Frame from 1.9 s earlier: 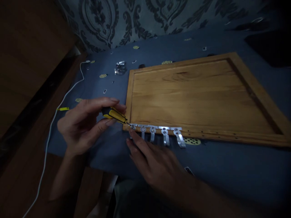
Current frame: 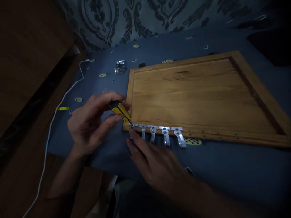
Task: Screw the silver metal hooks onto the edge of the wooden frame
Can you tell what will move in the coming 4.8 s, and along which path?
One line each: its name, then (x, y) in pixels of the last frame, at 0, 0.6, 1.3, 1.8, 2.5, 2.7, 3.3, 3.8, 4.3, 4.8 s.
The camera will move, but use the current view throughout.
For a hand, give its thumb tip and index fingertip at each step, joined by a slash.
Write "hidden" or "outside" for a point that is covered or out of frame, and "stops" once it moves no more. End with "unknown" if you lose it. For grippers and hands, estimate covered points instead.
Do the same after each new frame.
yellow and black screwdriver: (122, 111) (123, 111) (111, 115) (114, 114) (119, 122) (120, 123) (123, 120) (123, 116) (119, 118) (113, 116)
left hand: (126, 119)/(127, 96) (125, 116)/(127, 93) (114, 118)/(106, 95) (115, 118)/(109, 95) (119, 127)/(125, 106) (120, 128)/(128, 109) (122, 124)/(133, 106) (126, 120)/(134, 103) (123, 122)/(124, 101) (117, 120)/(113, 99)
right hand: (138, 151)/(128, 140) (139, 151)/(128, 141) (135, 151)/(128, 139) (139, 154)/(129, 145) (138, 154)/(131, 148) (139, 154)/(131, 149) (140, 154)/(130, 148) (140, 153)/(131, 148) stops

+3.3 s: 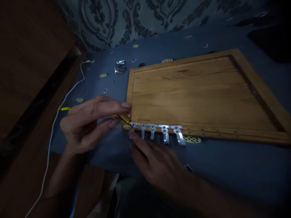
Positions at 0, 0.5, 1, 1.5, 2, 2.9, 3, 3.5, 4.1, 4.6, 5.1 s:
yellow and black screwdriver: (122, 117) (122, 114) (118, 116) (113, 114) (114, 114) (119, 113) (119, 112) (120, 113) (120, 112) (118, 111) (114, 113)
left hand: (122, 121)/(131, 104) (126, 118)/(132, 101) (122, 120)/(122, 100) (117, 118)/(112, 98) (118, 118)/(116, 99) (124, 117)/(125, 98) (123, 118)/(126, 97) (125, 119)/(125, 97) (125, 116)/(122, 99) (127, 115)/(120, 101) (120, 115)/(112, 97)

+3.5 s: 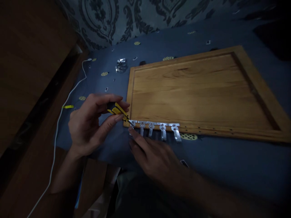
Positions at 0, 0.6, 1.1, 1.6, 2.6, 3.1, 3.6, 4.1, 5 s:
yellow and black screwdriver: (120, 111) (119, 110) (118, 110) (114, 112) (121, 111) (123, 110) (124, 109) (129, 113) (131, 111)
left hand: (124, 117)/(124, 98) (125, 115)/(120, 100) (126, 113)/(119, 101) (120, 113)/(112, 98) (127, 114)/(120, 100) (126, 111)/(119, 96) (127, 111)/(122, 97) (134, 119)/(128, 101) (136, 117)/(131, 100)
right hand: (138, 148)/(131, 143) (137, 147)/(132, 144) (138, 148)/(132, 143) (139, 147)/(132, 143) (138, 147)/(132, 145) (143, 155)/(139, 152) (145, 152)/(140, 151) (144, 152)/(139, 149) (146, 152)/(140, 147)

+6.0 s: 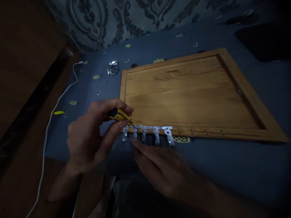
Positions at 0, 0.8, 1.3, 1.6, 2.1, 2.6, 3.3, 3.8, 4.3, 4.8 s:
yellow and black screwdriver: (123, 117) (121, 119) (121, 116) (122, 115) (125, 114) (100, 113) (115, 122) (115, 124) (117, 124) (120, 123)
left hand: (125, 121)/(129, 106) (131, 122)/(132, 105) (128, 116)/(132, 99) (128, 115)/(134, 99) (130, 116)/(139, 101) (97, 104)/(94, 85) (116, 122)/(116, 104) (119, 125)/(118, 107) (121, 124)/(122, 106) (123, 124)/(126, 106)

